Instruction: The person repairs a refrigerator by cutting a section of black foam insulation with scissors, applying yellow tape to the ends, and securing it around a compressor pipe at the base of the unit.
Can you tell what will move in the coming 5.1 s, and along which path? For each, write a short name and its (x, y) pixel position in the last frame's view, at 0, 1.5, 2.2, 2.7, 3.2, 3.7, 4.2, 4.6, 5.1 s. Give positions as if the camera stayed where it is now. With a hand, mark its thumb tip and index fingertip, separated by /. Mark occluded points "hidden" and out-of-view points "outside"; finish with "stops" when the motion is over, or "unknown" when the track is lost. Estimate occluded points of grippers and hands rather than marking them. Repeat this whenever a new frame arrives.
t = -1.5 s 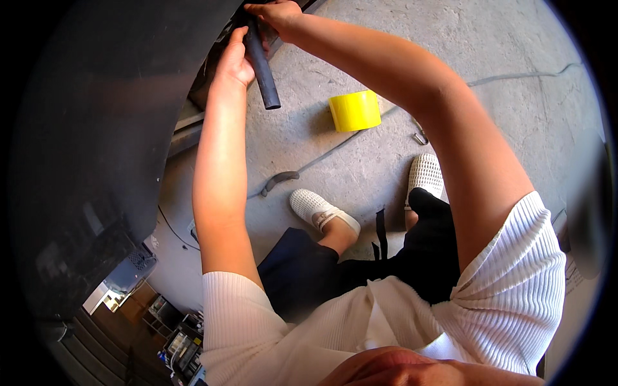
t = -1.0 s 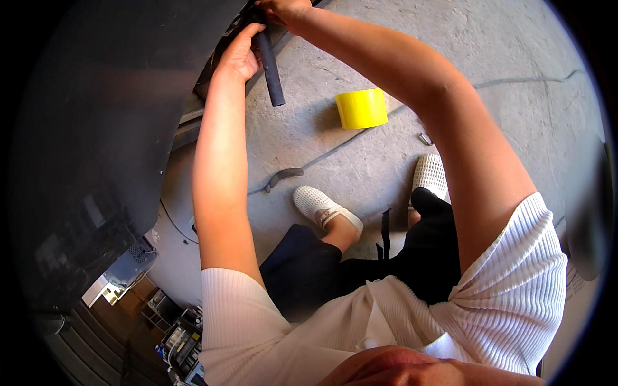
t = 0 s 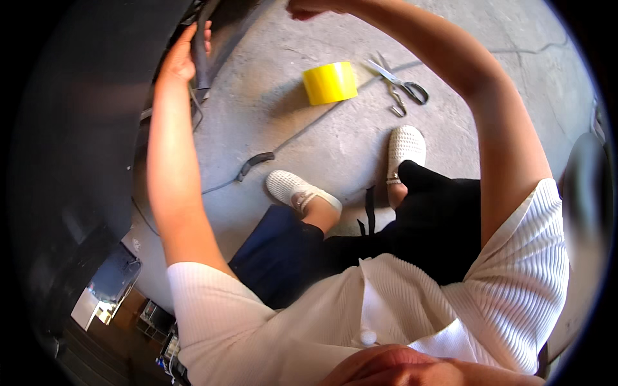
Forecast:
black foam insulation tube: (200, 56) (188, 68) (191, 69) (197, 69) (202, 66) (199, 69) (206, 87) (274, 137) (274, 137)
black-handled scissors: (398, 83) (250, 47) (219, 36) (228, 33) (238, 34) (233, 31) (264, 44) (305, 48) (305, 48)
left hand: (191, 28)/(203, 27) (193, 31)/(200, 29) (192, 35)/(196, 31) (197, 38)/(197, 33) (197, 39)/(203, 34) (196, 39)/(204, 34) (210, 56)/(221, 57) (262, 77)/(262, 76) (208, 12)/(221, 12)
right hand: (279, 17)/(291, 19) (253, 52)/(283, 62) (232, 35)/(252, 47) (237, 30)/(255, 42) (245, 30)/(256, 39) (240, 30)/(258, 36) (269, 43)/(284, 44) (333, 38)/(332, 33) outside/(226, 9)

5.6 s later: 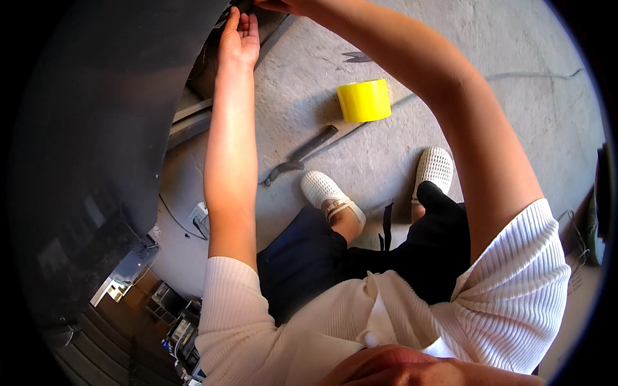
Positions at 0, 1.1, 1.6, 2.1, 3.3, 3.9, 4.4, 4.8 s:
left hand: (233, 10)/(234, 13) (230, 15)/(228, 14) (245, 19)/(235, 9) (246, 6)/outside (288, 31)/(278, 12) (268, 41)/(260, 36) (213, 20)/(224, 20) (211, 10)/(227, 14)
right hand: outside outside outside/(247, 0) outside outside outside outside outside/(242, 0)

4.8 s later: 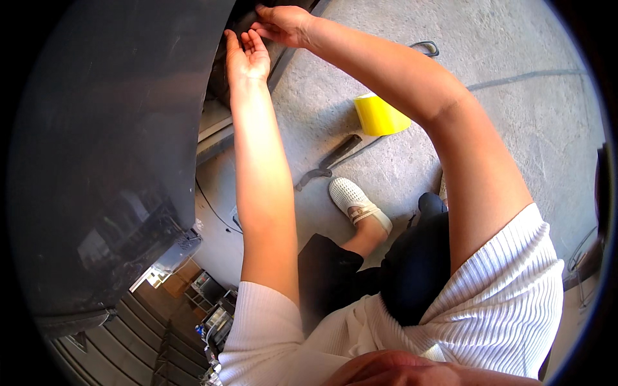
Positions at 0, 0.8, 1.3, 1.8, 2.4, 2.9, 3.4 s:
yellow tape roll: (381, 116) (381, 116) (381, 116) (381, 116) (378, 114) (361, 123) (346, 125)
left hand: (221, 32)/(239, 32) outside (285, 379)/outside (344, 113)/(346, 104) (361, 119)/(362, 104) (360, 146)/(341, 100) (361, 151)/(321, 111)
right hand: (255, 8)/(251, 16) (318, 26)/(314, 34) (369, 26)/(372, 29) (411, 121)/(386, 81) (397, 129)/(385, 91) (382, 151)/(382, 105) (379, 115)/(369, 112)

